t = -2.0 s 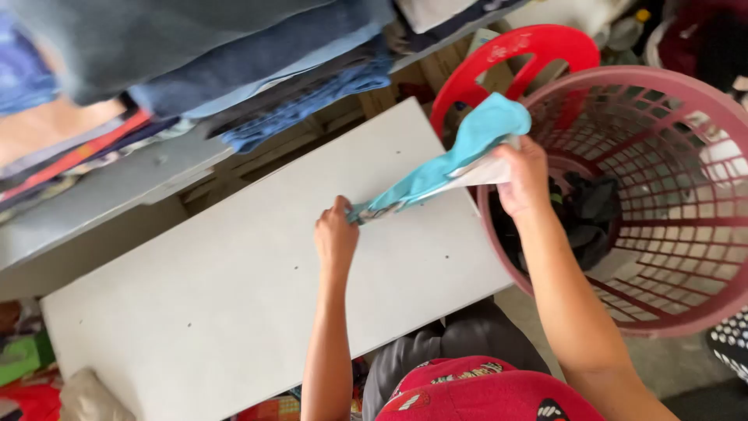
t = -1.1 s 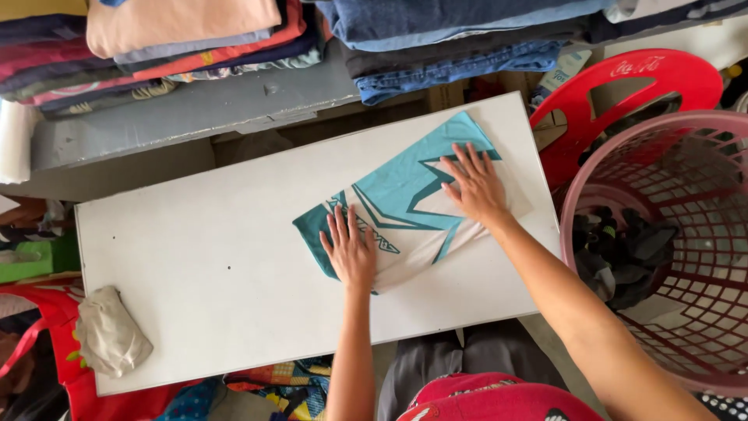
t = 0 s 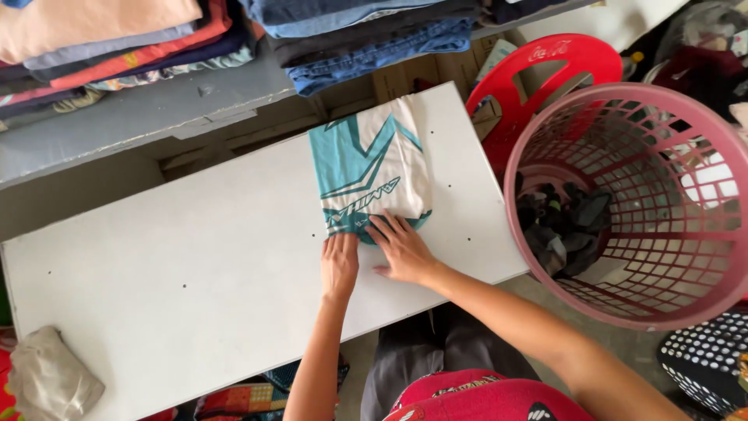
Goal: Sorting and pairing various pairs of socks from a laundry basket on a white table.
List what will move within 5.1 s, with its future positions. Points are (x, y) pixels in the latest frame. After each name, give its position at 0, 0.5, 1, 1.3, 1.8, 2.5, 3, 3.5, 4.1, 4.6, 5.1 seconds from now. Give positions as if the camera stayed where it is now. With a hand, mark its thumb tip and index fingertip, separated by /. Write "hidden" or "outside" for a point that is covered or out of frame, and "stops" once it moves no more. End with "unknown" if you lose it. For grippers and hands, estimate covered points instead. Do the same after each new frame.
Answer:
teal and white printed cloth: (370, 170) (371, 217) (387, 234) (388, 231) (392, 211) outside outside outside hidden hidden hidden
bunch of dark socks: (565, 228) (565, 228) (565, 228) (565, 228) (565, 228) (565, 228) (565, 228) (565, 228) (565, 228) (598, 222) (602, 206)
left hand: (356, 241)/(355, 237) (373, 304)/(365, 291) (344, 269)/(333, 266) (376, 310)/(363, 286) (339, 204)/(333, 200) outside outside outside (562, 251)/(540, 212) (556, 269)/(544, 220) (573, 221)/(556, 194)
right hand: (376, 270)/(369, 228) (463, 270)/(454, 264) (450, 235)/(448, 224) (438, 292)/(428, 266) (443, 182)/(450, 176) outside outside unknown

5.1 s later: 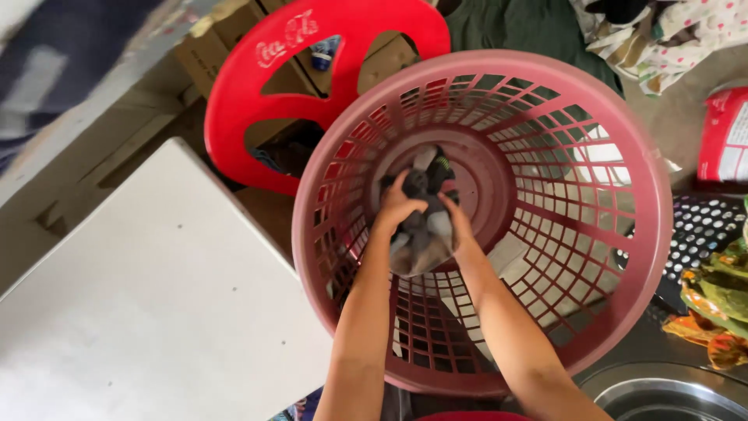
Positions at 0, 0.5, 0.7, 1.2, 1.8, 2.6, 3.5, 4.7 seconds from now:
bunch of dark socks: (418, 213) (221, 307) (144, 362) (103, 346) (92, 358) (105, 367) (81, 358) (81, 358)
dark gray ankle sock: hidden hidden hidden hidden hidden hidden outside (9, 417)
dark sock with pink band: hidden (334, 292) (314, 313) (344, 267) (362, 239) (143, 384) (69, 344) (69, 344)
left hand: (423, 207)/(408, 168) (197, 373)/(139, 291) (114, 400)/(72, 337) (72, 365)/(7, 348) (137, 331)/(82, 325) (87, 410)/(51, 397) (27, 415)/(18, 397) (33, 415)/(19, 412)
right hand: (443, 194)/(442, 193) (249, 300)/(278, 258) (129, 367)/(159, 314) (257, 275)/(261, 267) (362, 233)/(369, 225) (156, 412)/(122, 380) (122, 420)/(124, 375) (113, 314)/(101, 298)

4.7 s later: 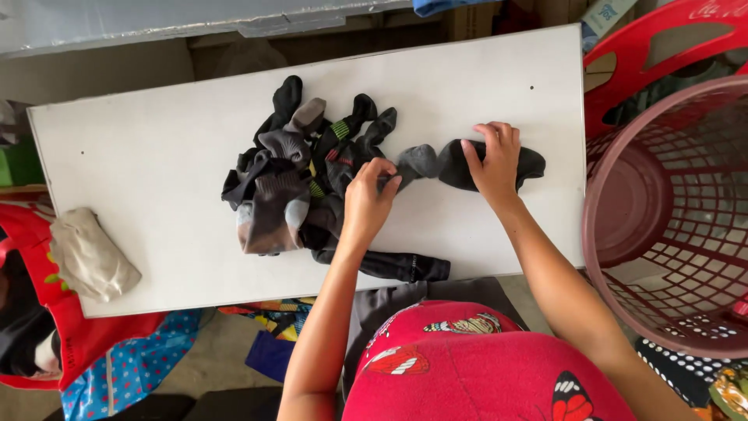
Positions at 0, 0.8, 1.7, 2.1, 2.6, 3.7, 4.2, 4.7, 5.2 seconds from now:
dark gray ankle sock: (491, 165) (610, 140) (610, 140) (610, 140) (530, 171) (529, 166) (500, 165) (514, 168) (510, 170)
dark gray ankle sock: (407, 167) (482, 156) (492, 145) (500, 152) (486, 166) (512, 156) (498, 154) (518, 156) (511, 160)
left hand: (396, 180)/(390, 171) (453, 167)/(446, 166) (477, 146)/(480, 127) (434, 146)/(427, 136) (442, 157)/(431, 156) (458, 129)/(447, 126) (450, 147)/(437, 133) (465, 195)/(452, 169) (452, 413)/(448, 412)
right hand: (463, 145)/(476, 128) (507, 126)/(512, 111) (510, 162)/(523, 159) (537, 152)/(541, 157) (493, 166)/(510, 165) (532, 178)/(549, 158) (517, 179)/(531, 167) (524, 183)/(531, 185) (576, 419)/(585, 403)

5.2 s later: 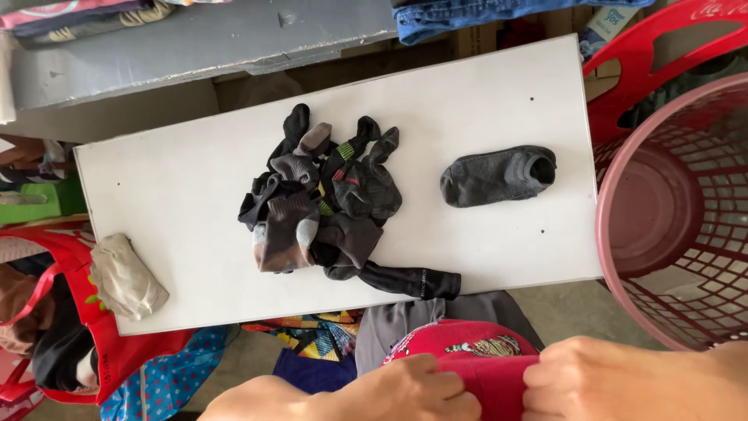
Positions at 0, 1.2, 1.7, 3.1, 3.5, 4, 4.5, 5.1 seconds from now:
dark gray ankle sock: (498, 185) (536, 156) (555, 158) stops
dark gray ankle sock: (498, 175) (536, 149) (556, 151) stops
dark sock with pink band: (367, 181) (431, 155) (468, 173) (459, 164) (463, 180) (456, 195) (464, 173) (442, 166)
left hand: outside (432, 157)/(433, 161) (462, 179)/(466, 165) (418, 140)/(417, 139) (463, 163)/(463, 156) (448, 145)/(462, 157) (428, 139)/(431, 149) (379, 142)/(394, 142)
right hand: outside/(579, 420) (506, 146)/(525, 125) (488, 155)/(486, 155) (489, 144)/(481, 138) (459, 168)/(457, 164) (493, 178)/(443, 177) (465, 169)/(457, 155) (500, 162)/(494, 153)

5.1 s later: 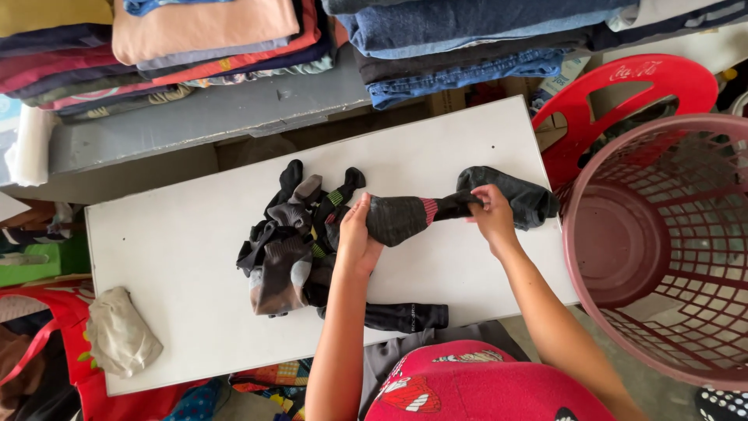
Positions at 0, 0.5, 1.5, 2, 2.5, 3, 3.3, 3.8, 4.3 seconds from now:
dark sock with pink band: (418, 215) (419, 232) (431, 159) stops
dark sock with pink band: (334, 228) (335, 228) (336, 227) (385, 253) (422, 245) (406, 229) (409, 224) (415, 224) (425, 236)
left hand: (361, 197)/(374, 195) (344, 196)/(354, 200) (341, 245)/(335, 234) (366, 232)/(364, 232) (401, 235)/(400, 221) (395, 224)/(395, 215) (403, 220)/(403, 210) (408, 239)/(394, 205) (428, 253)/(414, 236)
right hand: (472, 208)/(466, 200) (489, 217)/(472, 215) (463, 179)/(462, 161) (414, 236)/(396, 219) (428, 244)/(415, 227) (430, 249)/(426, 228) (423, 241)/(418, 219) (448, 220)/(441, 223) (446, 217)/(437, 216)

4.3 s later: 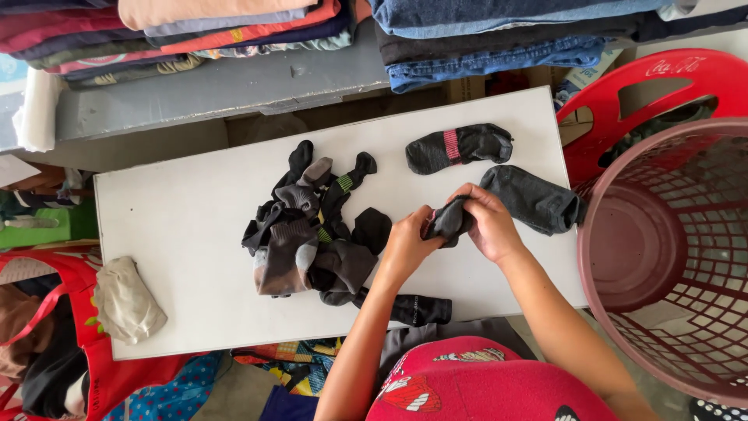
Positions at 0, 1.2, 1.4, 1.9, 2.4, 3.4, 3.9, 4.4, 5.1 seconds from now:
dark sock with pink band: (448, 221) (463, 219) (443, 216) (444, 221) (433, 214) (438, 222) (417, 223) (452, 224) (458, 222)
left hand: (445, 239)/(431, 221) (442, 223)/(444, 217) (412, 211)/(418, 209) (425, 209)/(429, 214) (419, 204)/(430, 203) (420, 193)/(433, 204) (385, 206)/(380, 184) (402, 201)/(424, 195) (396, 209)/(397, 210)
right hand: (465, 204)/(457, 202) (464, 202)/(463, 192) (459, 219)/(455, 207) (445, 219)/(449, 216) (440, 223)/(439, 204) (451, 216)/(438, 206) (443, 232)/(440, 221) (473, 218)/(463, 201) (484, 208)/(491, 205)

